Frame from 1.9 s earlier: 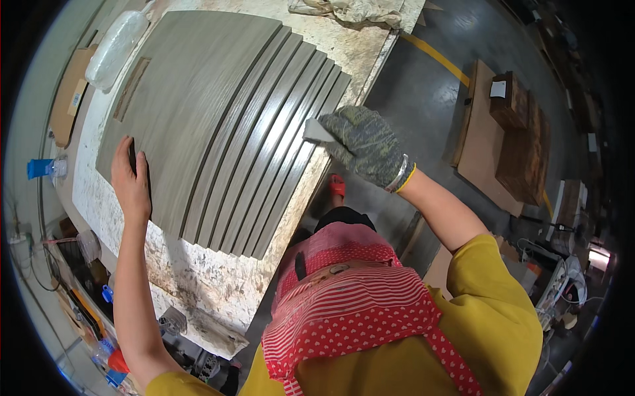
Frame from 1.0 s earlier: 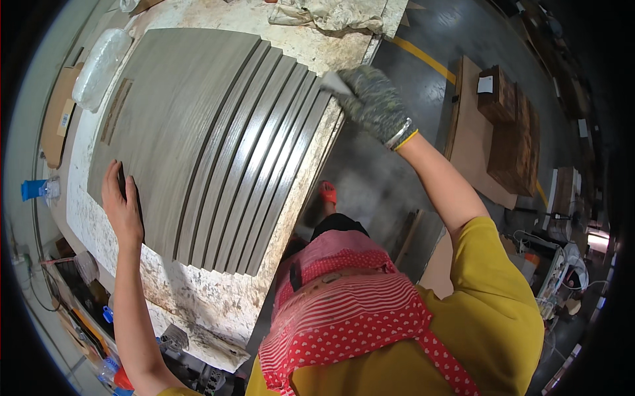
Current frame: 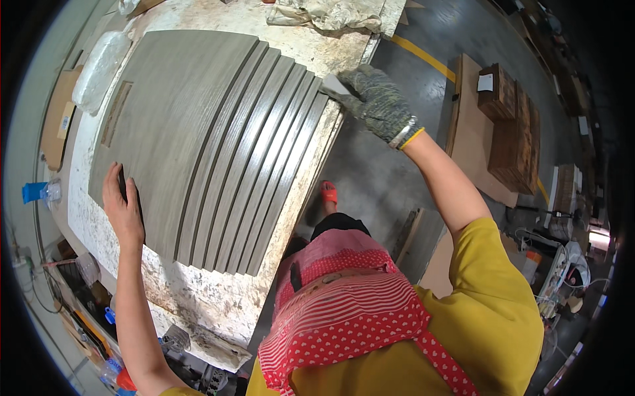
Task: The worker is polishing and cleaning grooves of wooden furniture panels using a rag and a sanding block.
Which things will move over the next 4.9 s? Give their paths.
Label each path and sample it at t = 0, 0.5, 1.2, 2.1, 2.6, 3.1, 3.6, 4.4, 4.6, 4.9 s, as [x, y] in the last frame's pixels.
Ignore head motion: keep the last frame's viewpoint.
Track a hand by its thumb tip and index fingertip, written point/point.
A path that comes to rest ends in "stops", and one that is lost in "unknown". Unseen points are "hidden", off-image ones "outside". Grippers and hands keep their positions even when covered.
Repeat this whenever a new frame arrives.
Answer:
small grey sanding block: [334, 86] [332, 84] [327, 85] [344, 136] [320, 175] [289, 179] [272, 258] [273, 268] [278, 242] [259, 270]
left hand: [127, 178]/[117, 163] [128, 176]/[118, 160] [126, 179]/[117, 164] [130, 171]/[119, 158] [131, 165]/[121, 154] [130, 165]/[122, 153] unknown
right hand: [344, 94]/[345, 72] [339, 98]/[344, 78] [339, 92]/[343, 67] [351, 152]/[351, 128] [326, 190]/[329, 161] [295, 201]/[300, 173] [283, 256]/[286, 235] [282, 271]/[277, 245] [283, 262]/[280, 235] [272, 280]/[262, 260]

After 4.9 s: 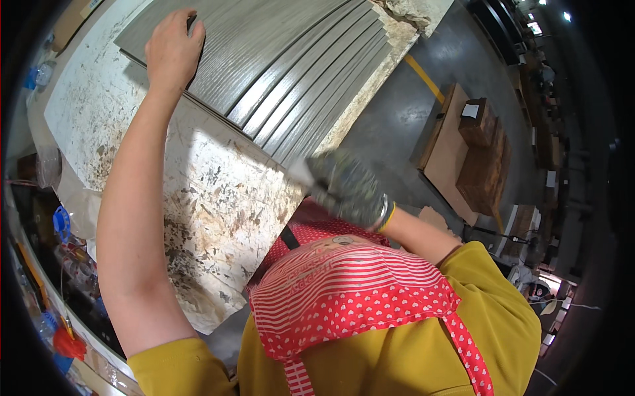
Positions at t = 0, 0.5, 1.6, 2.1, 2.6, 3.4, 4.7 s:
small grey sanding block: [301, 172] [315, 146] [318, 167] [322, 160] [327, 141] [345, 114] [186, 278]
right hand: [314, 186]/[310, 159] [328, 161]/[330, 137] [318, 184]/[318, 154] [327, 172]/[329, 143] [330, 158]/[333, 140] [341, 139]/[344, 133] [414, 40]/[419, 25]

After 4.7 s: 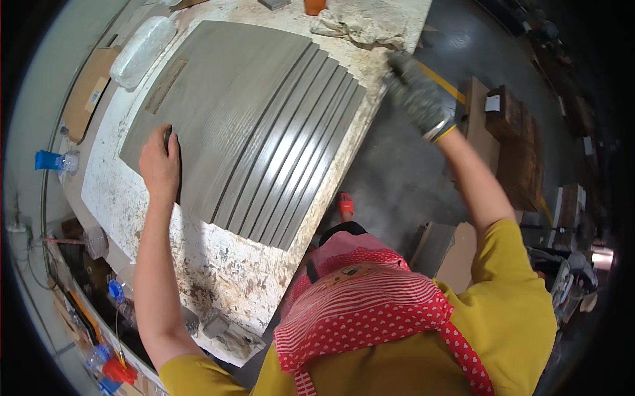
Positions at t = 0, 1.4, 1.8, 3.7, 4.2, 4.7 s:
stained off-white rag: [362, 33] [344, 35] [235, 128] [223, 172] [318, 39] [274, 96]
left hand: [174, 136]/[170, 128] [179, 138]/[173, 120] [175, 144]/[171, 122] [185, 130]/[178, 113] [186, 131]/[178, 113] [182, 136]/[175, 117]
right hand: [382, 77]/[385, 55] [335, 34]/[330, 29] [265, 161]/[241, 151] [258, 180]/[235, 161] [316, 57]/[316, 51] [272, 127]/[283, 119]

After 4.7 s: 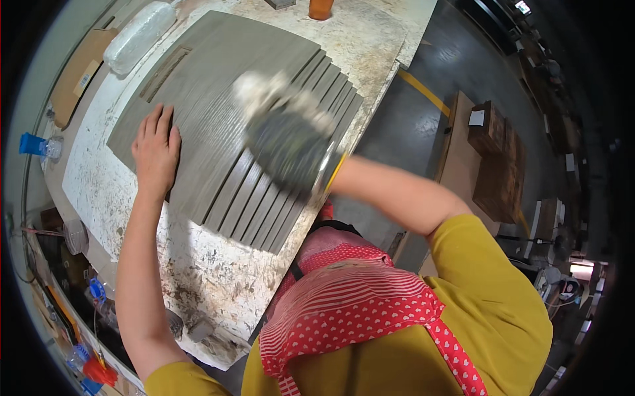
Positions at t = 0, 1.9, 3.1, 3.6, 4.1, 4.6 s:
stained off-white rag: [273, 99] [263, 192] [355, 69] [368, 85] [339, 73] [345, 85]
right hand: [267, 129]/[278, 122] [272, 199]/[262, 180] [331, 104]/[323, 91] [363, 83]/[364, 74] [330, 99]/[325, 79] [336, 88]/[341, 72]

